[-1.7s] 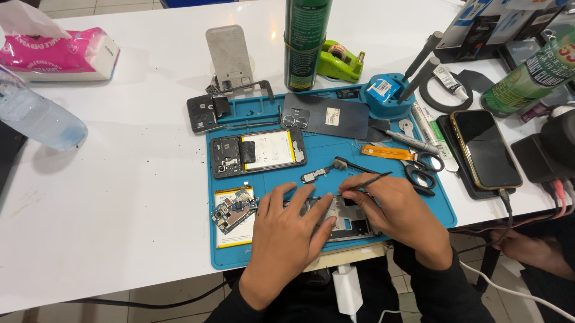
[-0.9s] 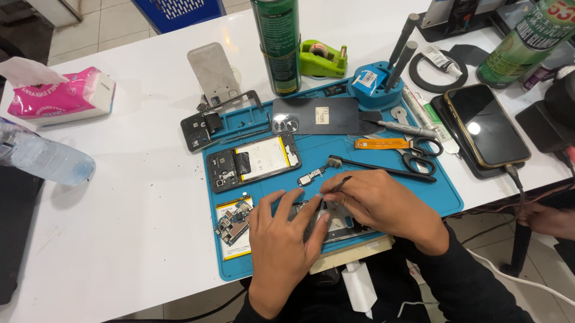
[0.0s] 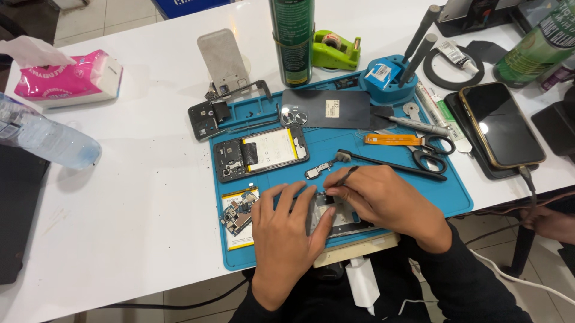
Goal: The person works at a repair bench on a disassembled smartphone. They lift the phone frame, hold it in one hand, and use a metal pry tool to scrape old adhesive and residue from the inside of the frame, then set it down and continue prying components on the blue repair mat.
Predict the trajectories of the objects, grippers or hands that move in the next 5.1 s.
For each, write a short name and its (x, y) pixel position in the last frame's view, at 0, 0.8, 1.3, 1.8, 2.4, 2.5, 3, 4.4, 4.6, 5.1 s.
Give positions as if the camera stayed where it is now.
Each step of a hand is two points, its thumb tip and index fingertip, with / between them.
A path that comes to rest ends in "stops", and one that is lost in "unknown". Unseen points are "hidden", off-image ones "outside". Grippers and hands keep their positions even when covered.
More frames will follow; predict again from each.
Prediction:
thin metal pry tool: (342, 179) (339, 182) (336, 182) (374, 177) (404, 175) (408, 172) (418, 188) (352, 189) (351, 190) (347, 192)
left hand: (330, 212)/(312, 190) (320, 208)/(299, 185) (288, 210)/(282, 194) (307, 205)/(303, 192) (310, 214)/(303, 195) (313, 215)/(302, 191) (365, 228)/(344, 191) (315, 217)/(301, 191) (298, 211)/(289, 196) (293, 207)/(289, 200)
right hand: (333, 196)/(328, 186) (326, 198)/(324, 190) (326, 198)/(324, 192) (348, 188)/(342, 179) (367, 179)/(363, 176) (369, 177)/(366, 175) (378, 186)/(373, 180) (373, 191)/(372, 182) (373, 190)/(372, 182) (370, 192)/(368, 181)

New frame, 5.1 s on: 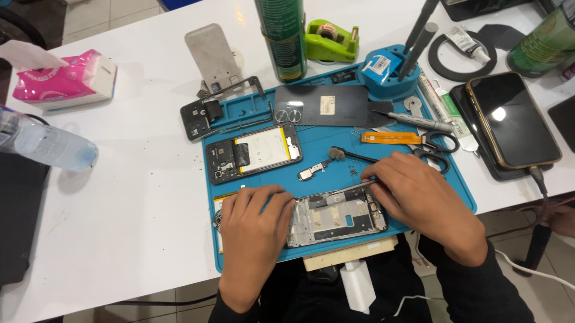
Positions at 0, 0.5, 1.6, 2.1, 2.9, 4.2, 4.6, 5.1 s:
thin metal pry tool: (347, 189) (345, 198) (346, 203) (354, 199) (353, 185) (352, 198) stops
left hand: (291, 205)/(286, 198) (290, 206)/(284, 199) (314, 220)/(306, 200) (316, 220)/(306, 197) (303, 202)/(298, 194) (305, 206)/(301, 198) (312, 208)/(307, 196) (313, 210)/(312, 196)
right hand: (371, 189)/(369, 177) (372, 198)/(369, 184) (374, 200)/(370, 186) (376, 197)/(373, 183) (378, 191)/(378, 180) (376, 201)/(378, 188) stops

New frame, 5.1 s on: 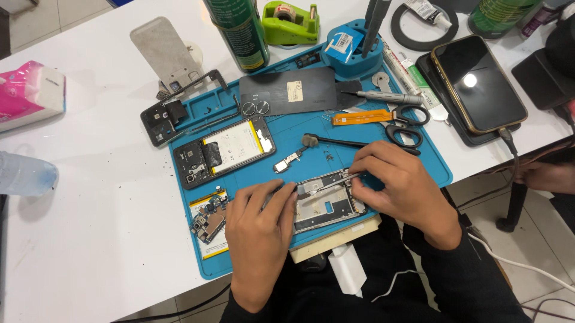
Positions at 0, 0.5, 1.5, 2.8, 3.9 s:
thin metal pry tool: (331, 185) (363, 166) (327, 158) (334, 179) (327, 179)
right hand: (354, 184)/(356, 171) (361, 173)/(361, 159) (343, 167)/(343, 157) (354, 182)/(351, 170) (351, 180)/(347, 169)

